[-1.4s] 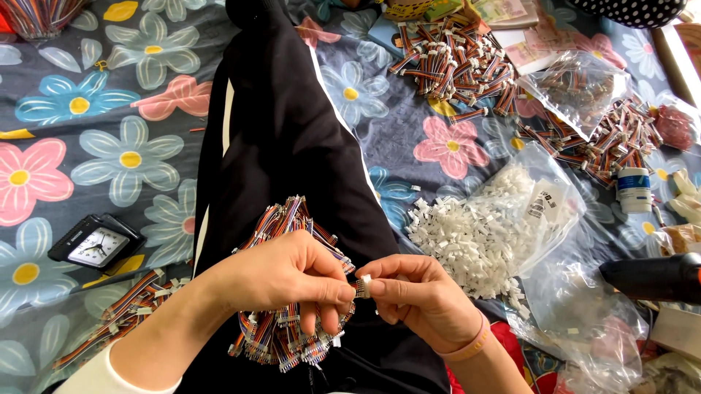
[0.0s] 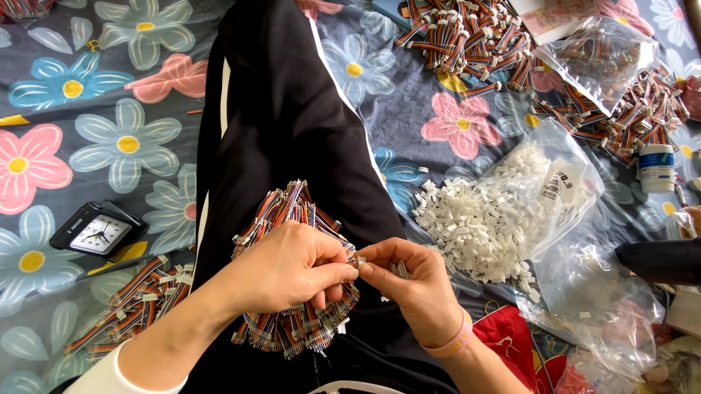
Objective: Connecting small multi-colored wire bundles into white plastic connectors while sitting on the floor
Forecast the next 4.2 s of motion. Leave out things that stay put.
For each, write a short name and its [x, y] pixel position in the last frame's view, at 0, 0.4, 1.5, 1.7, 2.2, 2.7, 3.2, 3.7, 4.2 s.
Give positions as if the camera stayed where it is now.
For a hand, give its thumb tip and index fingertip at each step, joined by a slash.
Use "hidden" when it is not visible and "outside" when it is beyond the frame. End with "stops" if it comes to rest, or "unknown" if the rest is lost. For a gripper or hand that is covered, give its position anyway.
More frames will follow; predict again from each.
small multicolored wire bundle: [349, 263] [348, 264] [345, 260] [346, 261] [337, 261] [333, 246] [344, 265] [390, 275] [360, 244]
white plastic connector: [360, 263] [358, 266] [358, 262] [358, 263] [351, 263] [342, 262] [357, 261] [410, 286] [382, 270]
left hand: [349, 277]/[339, 295] [344, 270]/[343, 288] [342, 271]/[329, 295] [345, 275]/[347, 288] [339, 272]/[335, 277] [187, 256]/[176, 242] [337, 283]/[344, 259] [382, 289]/[387, 272] [353, 250]/[350, 181]
right hand: [363, 271]/[357, 263] [366, 273]/[360, 265] [360, 274]/[354, 265] [364, 271]/[358, 262] [358, 271]/[351, 262] [346, 263]/[354, 269] [369, 274]/[373, 279] [419, 269]/[418, 283] [378, 284]/[367, 297]

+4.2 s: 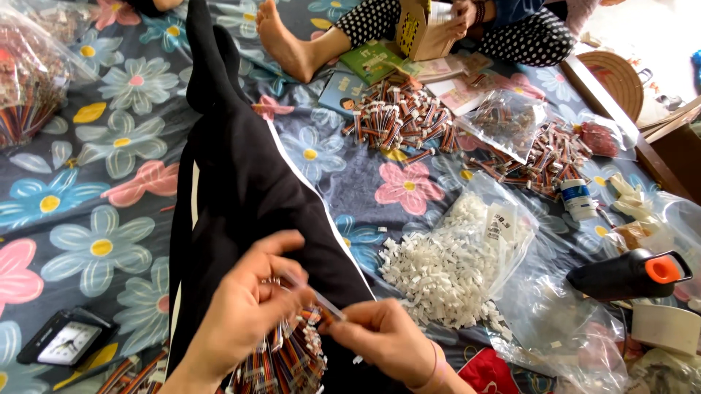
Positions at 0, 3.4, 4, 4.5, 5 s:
small multicolored wire bundle: [314, 295] [315, 332] [318, 304] [393, 295] hidden
white plastic connector: hidden [327, 331] [330, 303] [399, 307] hidden
left hand: [307, 301]/[298, 241] [308, 343]/[311, 350] unknown
right hand: [336, 331]/[328, 345] [337, 332]/[331, 325] [342, 304]/[334, 299] [398, 274]/[388, 289] [419, 283]/[423, 266]

